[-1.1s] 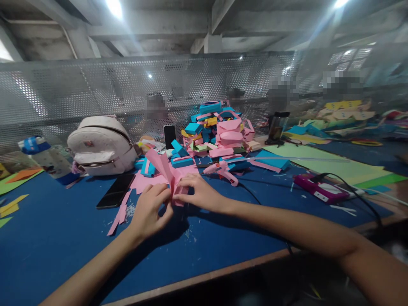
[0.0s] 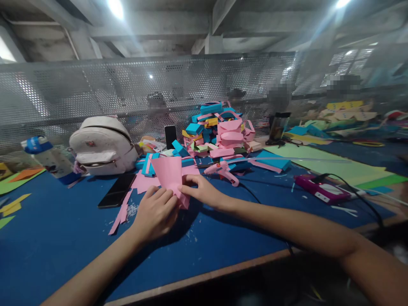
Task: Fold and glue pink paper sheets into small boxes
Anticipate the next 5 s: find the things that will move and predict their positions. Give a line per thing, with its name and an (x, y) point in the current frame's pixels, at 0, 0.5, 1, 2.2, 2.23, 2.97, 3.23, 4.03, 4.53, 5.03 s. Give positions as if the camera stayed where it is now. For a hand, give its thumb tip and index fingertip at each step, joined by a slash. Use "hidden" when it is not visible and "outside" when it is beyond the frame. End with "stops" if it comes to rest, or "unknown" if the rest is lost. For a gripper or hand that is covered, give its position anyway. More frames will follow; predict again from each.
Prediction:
folded pink paper box: (171, 181) (173, 180) (170, 178) (175, 219) (175, 224) (185, 235) (176, 219) (182, 178) (181, 177) (178, 176)
left hand: (176, 204)/(173, 207) (175, 205)/(174, 209) (171, 190)/(171, 186) (148, 249)/(178, 215) (151, 260)/(177, 217) (175, 297)/(188, 225) (147, 222)/(159, 210) (186, 201)/(187, 170) (183, 189)/(189, 167) (174, 189)/(191, 173)
right hand: (175, 187)/(182, 191) (178, 183)/(180, 188) (180, 184)/(182, 188) (202, 211)/(200, 211) (203, 216)/(201, 216) (206, 241)/(208, 239) (202, 218)/(206, 219) (185, 172)/(186, 181) (182, 167)/(178, 173) (181, 167)/(177, 172)

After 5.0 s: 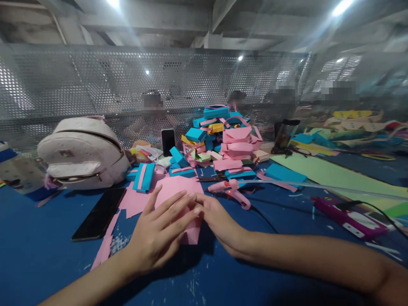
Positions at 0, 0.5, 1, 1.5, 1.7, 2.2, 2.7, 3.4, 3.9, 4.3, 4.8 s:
folded pink paper box: (182, 211) (182, 200) (182, 193) (178, 188) (180, 191) (177, 209) (178, 212) (175, 212) (175, 214) (176, 215) (174, 255)
left hand: (175, 227)/(201, 210) (189, 234)/(195, 200) (167, 210)/(159, 182) (156, 195)/(161, 189) (163, 208)/(163, 183) (163, 212)/(172, 207) (164, 208)/(147, 177) (158, 204)/(152, 182) (158, 197)/(156, 188) (162, 203)/(162, 200) (156, 222)/(174, 215)
right hand: (187, 199)/(180, 203) (189, 197)/(182, 197) (189, 201)/(184, 197) (198, 196)/(191, 187) (197, 195)/(191, 190) (191, 207)/(185, 203) (190, 208)/(182, 214) (188, 210)/(183, 213) (188, 211)/(182, 214) (186, 212)/(181, 216) (181, 226)/(183, 230)

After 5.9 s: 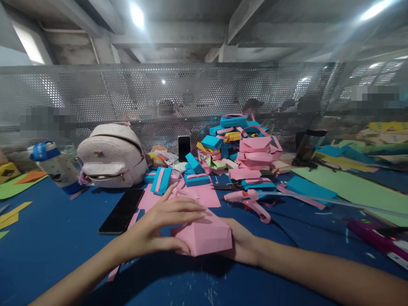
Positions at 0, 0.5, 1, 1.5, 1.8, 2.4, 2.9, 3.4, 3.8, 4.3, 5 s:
folded pink paper box: (205, 233) (203, 233) (203, 226) (202, 209) (205, 205) (210, 210) (208, 205) (199, 197) (186, 192) stops
pink hot glue gun: (249, 201) (249, 201) (249, 201) (249, 201) (249, 201) (249, 201) (249, 201) (249, 201) (249, 201) (250, 199) (224, 195)
left hand: (192, 257)/(210, 217) (191, 238)/(197, 203) (189, 221)/(195, 223) (180, 207)/(178, 185) (202, 236)/(183, 190) (196, 231)/(192, 195) (195, 231)/(190, 194) (196, 226)/(181, 187) (192, 217)/(174, 185) (190, 215)/(173, 186) (190, 218)/(176, 189)
right hand: (205, 218)/(193, 220) (205, 218)/(195, 222) (206, 216)/(194, 217) (208, 215)/(201, 216) (207, 217)/(203, 210) (208, 221)/(199, 217) (209, 215)/(202, 205) (208, 210)/(200, 205) (264, 229)/(266, 233) (256, 212)/(253, 203) (228, 204)/(227, 213)

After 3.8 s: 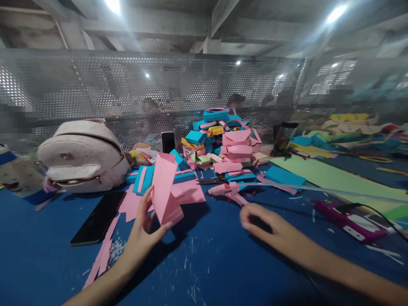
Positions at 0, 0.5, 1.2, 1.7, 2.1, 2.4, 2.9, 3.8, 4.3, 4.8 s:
pink hot glue gun: (231, 192) (231, 193) (202, 192) (194, 195) (195, 195) (197, 193) (202, 192) (211, 188) (213, 191) (229, 188)
right hand: (242, 221)/(244, 225) (236, 205)/(234, 196) (206, 202)/(207, 210) (198, 207)/(200, 215) (199, 207)/(200, 214) (200, 206)/(201, 212) (206, 202)/(213, 210) (215, 198)/(215, 203) (216, 201)/(219, 210) (228, 194)/(230, 201)

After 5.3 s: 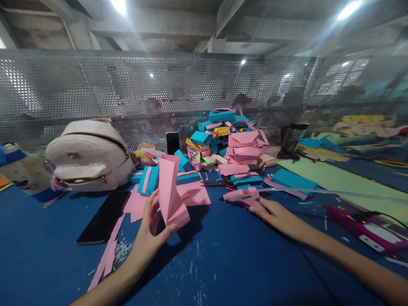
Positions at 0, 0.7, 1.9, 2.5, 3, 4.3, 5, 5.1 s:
folded pink paper box: (171, 195) (175, 196) (179, 199) (180, 199) (180, 202) (181, 206) stops
pink hot glue gun: (248, 197) hidden (255, 205) stops
left hand: (174, 220)/(159, 191) (177, 225)/(165, 192) (178, 229)/(166, 192) (175, 226)/(165, 192) (173, 224)/(163, 192) (173, 221)/(165, 192) stops
right hand: (248, 205)/(246, 208) (245, 235)/(219, 213) (187, 197)/(182, 200) (190, 203)/(187, 204) (192, 206)/(188, 207) (191, 213)/(189, 214) stops

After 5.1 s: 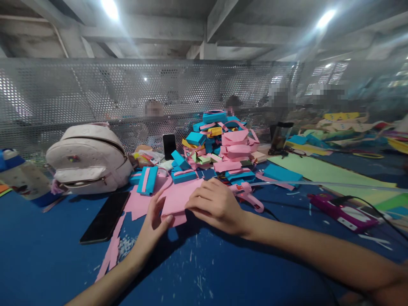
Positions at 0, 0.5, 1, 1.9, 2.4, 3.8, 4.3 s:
right hand: (189, 206)/(188, 208) (190, 206)/(188, 208) (189, 208)/(187, 208) (186, 214)/(185, 210) (188, 204)/(186, 202) (186, 215)/(181, 206) (185, 221)/(179, 202)

